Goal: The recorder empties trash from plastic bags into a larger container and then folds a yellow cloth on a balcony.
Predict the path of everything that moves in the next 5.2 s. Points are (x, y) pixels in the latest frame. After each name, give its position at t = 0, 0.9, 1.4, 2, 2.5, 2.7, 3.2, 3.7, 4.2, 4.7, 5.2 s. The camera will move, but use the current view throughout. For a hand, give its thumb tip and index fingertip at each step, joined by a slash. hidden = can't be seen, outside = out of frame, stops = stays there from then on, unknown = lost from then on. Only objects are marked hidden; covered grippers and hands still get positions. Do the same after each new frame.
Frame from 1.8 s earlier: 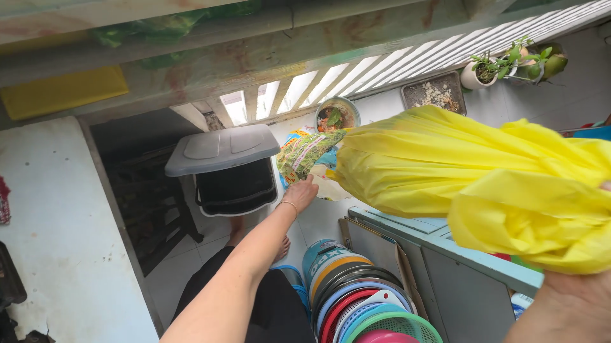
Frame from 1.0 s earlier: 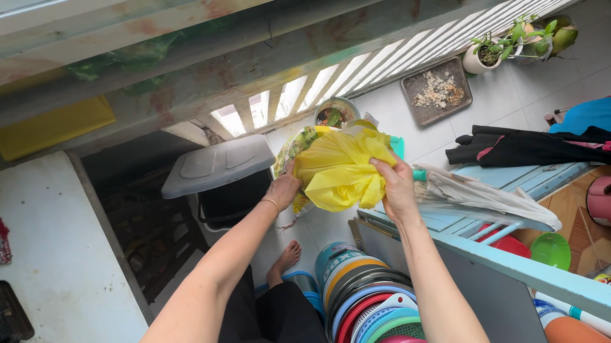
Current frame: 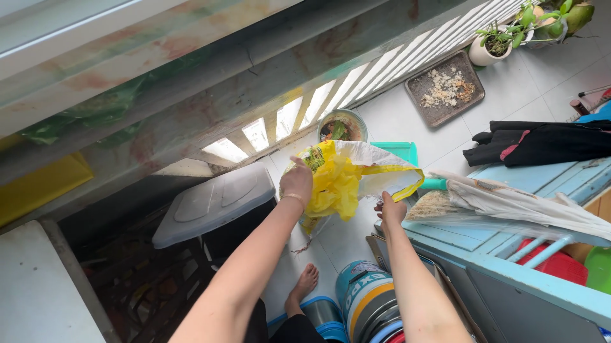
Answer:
filled yellow trash bag: (334, 187) (327, 190) (277, 219) (277, 219) (277, 219) (277, 219) (277, 219) (277, 219) (277, 219) (277, 219) hidden
roll of yellow trash bags: (43, 187) (43, 187) (43, 187) (43, 187) (40, 187) (16, 191) outside (2, 189) outside (127, 319) (170, 298)
left hand: (299, 176)/(291, 157) (287, 183)/(281, 184) (168, 216)/(170, 200) outside outside outside outside outside outside outside outside
right hand: (383, 191)/(383, 195) (399, 180)/(399, 189) (359, 196)/(363, 187) (225, 255)/(225, 235) (240, 223)/(242, 211) (231, 226)/(235, 216) (184, 255)/(190, 246) (106, 315)/(121, 303) (157, 309)/(169, 298) outside unknown

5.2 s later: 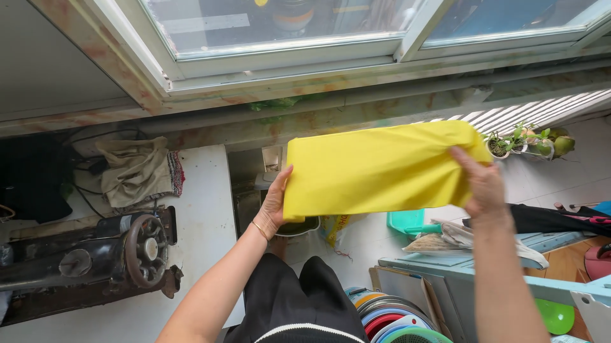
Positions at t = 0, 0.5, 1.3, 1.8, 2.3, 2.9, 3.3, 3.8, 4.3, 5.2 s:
roll of yellow trash bags: (301, 178) (282, 161) (246, 160) (232, 158) (223, 157) (222, 156) (227, 160) (251, 158) (302, 164) (343, 188)
empty yellow trash bag: (396, 167) (415, 173) (388, 166) (376, 167) (374, 169) (378, 173) (382, 181) (395, 192) (391, 189) (373, 193)
left hand: (288, 166)/(309, 166) (283, 164)/(293, 163) (243, 149)/(260, 150) (236, 148)/(247, 139) (230, 147)/(239, 142) (227, 144)/(231, 135) (234, 144)/(244, 145) (261, 146)/(268, 141) (303, 142)/(315, 143) (361, 164)/(367, 166)
right hand: (453, 151)/(453, 141) (503, 167)/(504, 158) (487, 168)/(490, 165) (485, 172)/(490, 170) (488, 175)/(493, 173) (492, 181)/(499, 181) (494, 184)/(499, 183) (485, 188)/(491, 186) (452, 181)/(456, 179) (385, 136)/(376, 162)

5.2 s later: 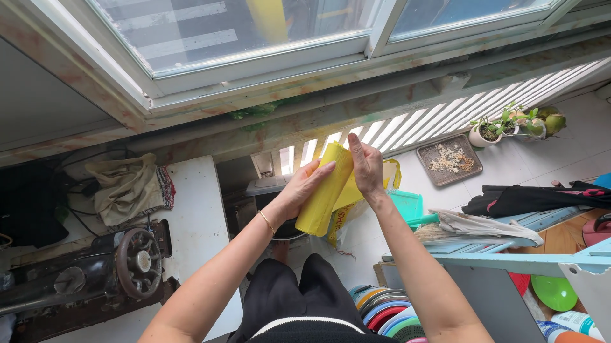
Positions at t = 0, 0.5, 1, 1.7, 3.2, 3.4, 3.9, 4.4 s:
empty yellow trash bag: (349, 193) (347, 209) (346, 217) (348, 220) (348, 217) (347, 217) (352, 192) (346, 192)
left hand: (332, 166)/(340, 167) (326, 145)/(339, 153) (322, 144)/(336, 156) (319, 145)/(336, 152) (321, 143)/(333, 155) (318, 143)/(331, 156) (320, 134)/(328, 144) (321, 139)/(326, 147)
right hand: (354, 136)/(351, 162) (339, 144)/(340, 161) (342, 143)/(340, 161) (344, 144)/(341, 163) (343, 147)/(332, 157) (344, 146)/(333, 156) (342, 145)/(335, 159) (330, 175)/(320, 174)

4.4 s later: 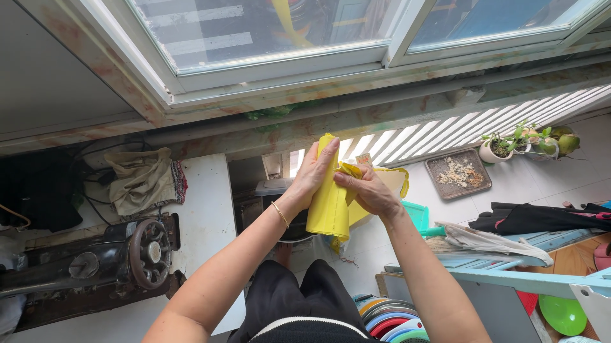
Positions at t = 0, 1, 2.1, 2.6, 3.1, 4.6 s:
roll of yellow trash bags: (327, 187) (329, 172) (328, 172) (323, 169) (320, 167) (318, 142)
empty yellow trash bag: (355, 195) (363, 183) (355, 193) (359, 195) (356, 196) (348, 191)
left hand: (335, 141)/(338, 149) (327, 154)/(339, 159) (333, 145)/(339, 153) (340, 158)/(337, 154) (325, 145)/(328, 153) (316, 137)/(325, 136)
right hand: (340, 177)/(331, 176) (352, 156)/(351, 164) (343, 171)/(337, 169) (342, 171)/(337, 167) (335, 185)/(333, 185) (325, 179)/(320, 174)

